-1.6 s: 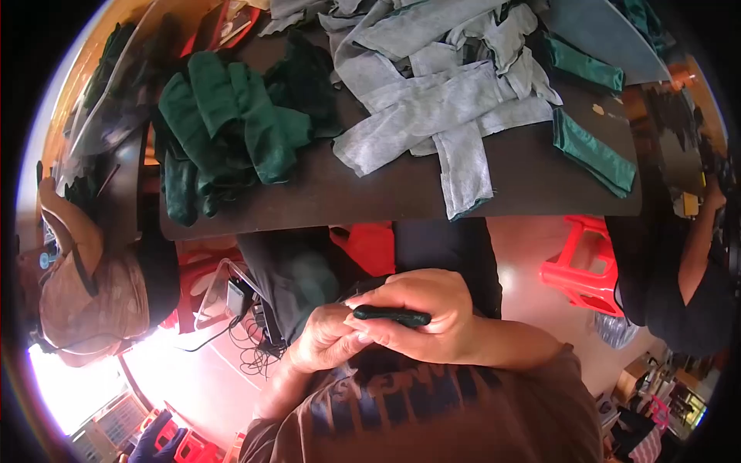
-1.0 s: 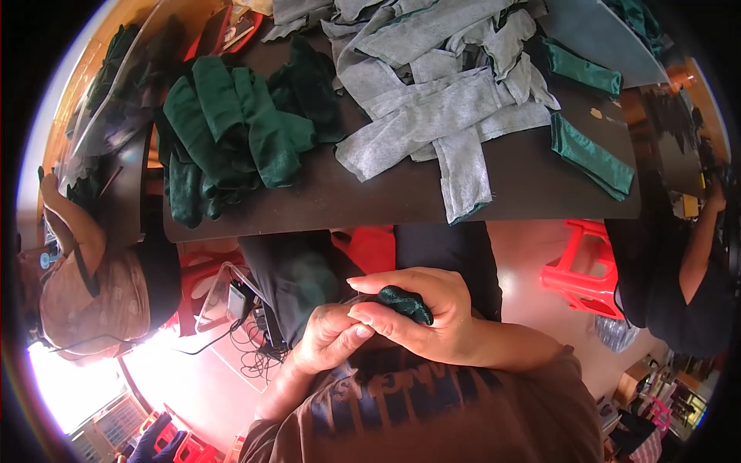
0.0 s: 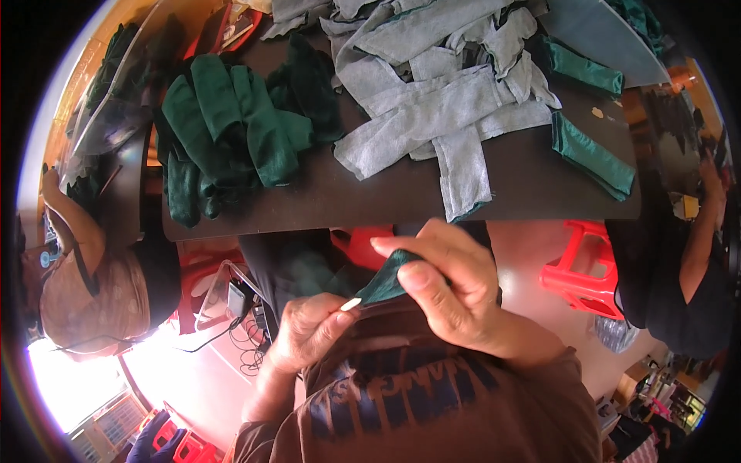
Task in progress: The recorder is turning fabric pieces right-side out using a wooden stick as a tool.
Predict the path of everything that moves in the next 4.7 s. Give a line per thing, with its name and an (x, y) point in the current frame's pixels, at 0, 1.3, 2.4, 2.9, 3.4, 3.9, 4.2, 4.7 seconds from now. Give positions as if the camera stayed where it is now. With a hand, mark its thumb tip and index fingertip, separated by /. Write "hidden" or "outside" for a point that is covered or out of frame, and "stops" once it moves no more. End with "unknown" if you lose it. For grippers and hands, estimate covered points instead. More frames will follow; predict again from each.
wooden stick: (351, 304) hidden hidden hidden (374, 318) (373, 319) (368, 316) (366, 314)
green velvet fabric piece: (387, 279) (378, 300) (382, 281) (383, 302) (398, 299) (396, 299) (396, 300) (401, 290)
left hand: (349, 315)/(352, 312) (363, 337)/(379, 337) (362, 319)/(378, 324) (376, 327)/(382, 318) (379, 329)/(382, 318) (377, 329)/(389, 326) (373, 325)/(379, 327) (364, 330)/(375, 332)
right hand: (405, 271)/(383, 241) (388, 307)/(388, 301) (407, 281)/(383, 239) (381, 315)/(366, 290) (405, 303)/(379, 265) (391, 309)/(368, 276) (400, 309)/(377, 253) (432, 294)/(386, 244)

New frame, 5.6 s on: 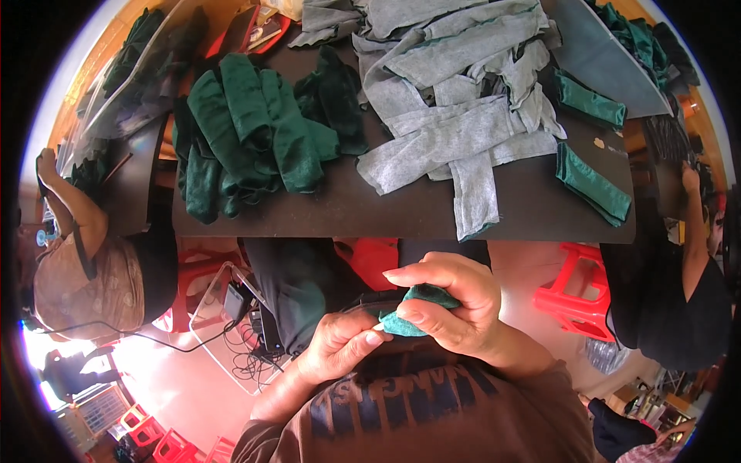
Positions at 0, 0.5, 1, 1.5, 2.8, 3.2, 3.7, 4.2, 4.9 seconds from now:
green velvet fabric piece: (411, 308) (411, 316) (405, 319) (420, 315) (405, 310) (411, 300) (401, 316) (403, 314) (394, 265)
left hand: (380, 338)/(386, 336) (384, 337)/(386, 343) (378, 340)/(391, 342) (381, 331)/(395, 356) (375, 330)/(390, 348) (387, 324)/(395, 332) (381, 331)/(387, 335) (383, 329)/(391, 335) (360, 307)/(382, 316)
right hand: (403, 311)/(397, 273) (405, 317)/(390, 287) (401, 312)/(378, 294) (440, 297)/(408, 257) (414, 300)/(388, 273) (440, 275)/(417, 253) (411, 301)/(390, 291) (413, 295)/(389, 282) (418, 282)/(415, 259)

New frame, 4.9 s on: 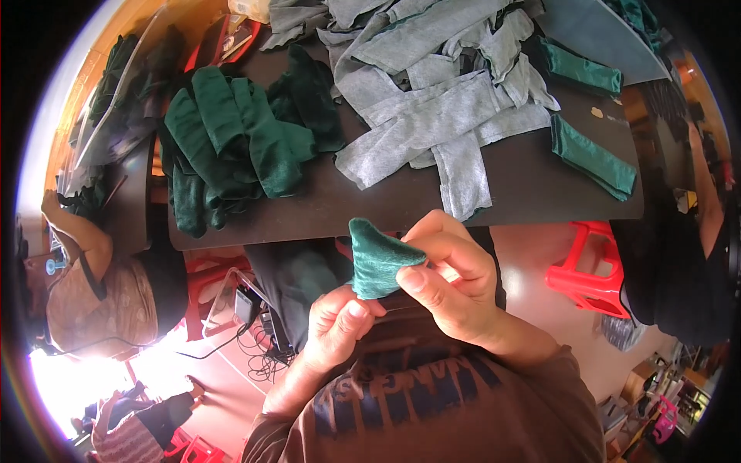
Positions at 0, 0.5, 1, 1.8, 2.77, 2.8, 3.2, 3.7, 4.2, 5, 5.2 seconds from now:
green velvet fabric piece: (380, 262) (387, 282) (394, 290) (402, 289) (413, 286) (410, 288) (413, 281) (398, 278) (403, 290) (397, 303) (400, 303)
left hand: (352, 306)/(377, 313) (382, 320)/(396, 315) (388, 326)/(403, 322) (389, 324)/(397, 325) (389, 318)/(398, 319) (389, 318)/(398, 318) (382, 315)/(395, 320) (376, 308)/(393, 316) (381, 317)/(391, 323) stops
right hand: (401, 280)/(397, 255) (396, 302)/(387, 282) (411, 316)/(374, 270) (418, 301)/(388, 247) (434, 288)/(401, 244) (432, 291)/(399, 247) (440, 274)/(400, 237) (407, 283)/(384, 254) (403, 288)/(398, 247) (411, 294)/(389, 265) (419, 294)/(396, 262)

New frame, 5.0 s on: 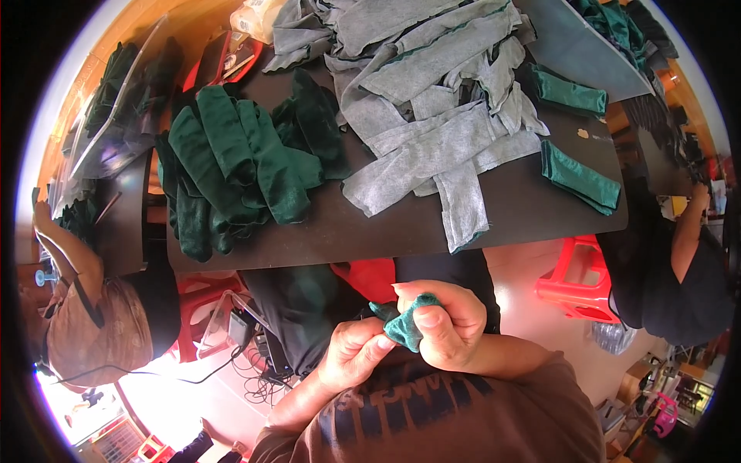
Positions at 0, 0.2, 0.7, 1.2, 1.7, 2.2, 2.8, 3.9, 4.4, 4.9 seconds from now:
wooden stick: hidden hidden hidden (337, 286) (420, 300) (299, 252) (361, 221) (303, 258) (267, 269) (288, 272)
green velvet fabric piece: (405, 324) (408, 324) (402, 329) (400, 302) (459, 314) (439, 276) (504, 279) (446, 293) (436, 293) (451, 283)
left hand: (390, 340)/(394, 344) (389, 342)/(392, 346) (388, 344)/(391, 350) (354, 323)/(355, 314) (408, 335)/(407, 329) (329, 296)/(328, 279) (423, 280)/(418, 244) (360, 300)/(353, 289) (336, 295)/(333, 286) (344, 299)/(334, 286)
right hand: (422, 315)/(399, 289) (430, 315)/(406, 286) (420, 321)/(396, 290) (430, 303)/(416, 280) (551, 245)/(526, 217) (523, 264)/(524, 221) (598, 252)/(586, 235) (554, 272)/(546, 255) (548, 261)/(533, 253) (536, 267)/(538, 247)

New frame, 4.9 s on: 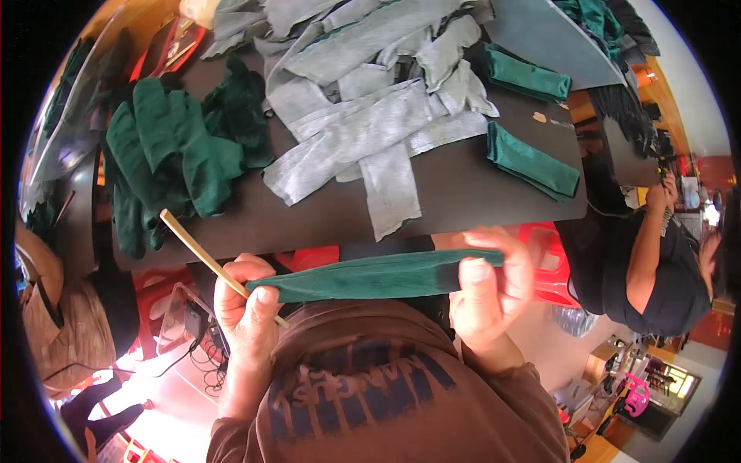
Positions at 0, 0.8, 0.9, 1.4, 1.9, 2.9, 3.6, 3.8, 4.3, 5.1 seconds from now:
wooden stick: (214, 264) (230, 273) (238, 274) (258, 329) (266, 216) (519, 100) (348, 277) (291, 263) (215, 282) (276, 263)
green velvet fabric piece: (376, 277) (374, 280) (376, 282) (384, 272) (428, 244) (537, 167) stops
green velvet fabric piece: (199, 154) (199, 154) (199, 154) (199, 154) (199, 154) (199, 154) (199, 154) (199, 154) (197, 169) (270, 277)
left hand: (268, 292)/(262, 276) (299, 316)/(285, 291) (304, 316)/(290, 292) (303, 313)/(297, 294) (322, 257)/(313, 233) (503, 135)/(494, 118) (356, 314)/(356, 304) (306, 303)/(312, 300) (240, 315)/(246, 308) (296, 324)/(295, 303)
right hand: (474, 262)/(477, 240) (501, 270)/(496, 253) (498, 268)/(494, 251) (481, 236)/(477, 222) (512, 230)/(520, 212) (575, 184)/(586, 179) (454, 226)/(461, 209) (287, 231)/(274, 197) (229, 192)/(230, 189) (308, 328)/(306, 309)

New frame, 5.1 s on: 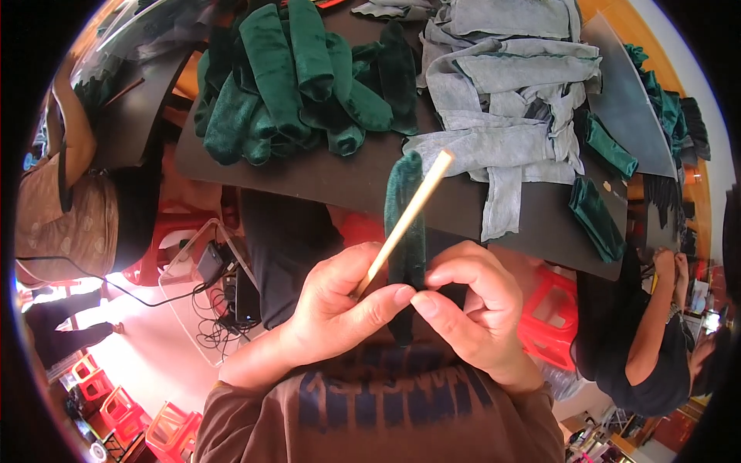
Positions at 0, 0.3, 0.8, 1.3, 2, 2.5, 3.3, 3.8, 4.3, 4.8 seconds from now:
wooden stick: (401, 228) (412, 240) (381, 234) (399, 298) (403, 313) (394, 313) (381, 312) hidden hidden hidden
green velvet fabric piece: (405, 237) (411, 268) (417, 256) (438, 250) (448, 277) (417, 290) (427, 287) (424, 287) (425, 290) (433, 299)
left hand: (403, 294)/(405, 273) (397, 287)/(392, 286) (360, 284)/(376, 288) (372, 324)/(374, 328) (392, 322)/(399, 346) (378, 323)/(387, 339) (386, 320)/(390, 326) (392, 326)/(398, 325) stops
right hand: (421, 300)/(432, 279) (422, 292)/(438, 291) (445, 275)/(453, 277) (440, 284)/(455, 282) (495, 277)/(428, 263) (422, 285)/(408, 291) (428, 285)/(434, 270) (400, 298)/(409, 291) (400, 304)/(408, 287) (417, 307)/(415, 283)

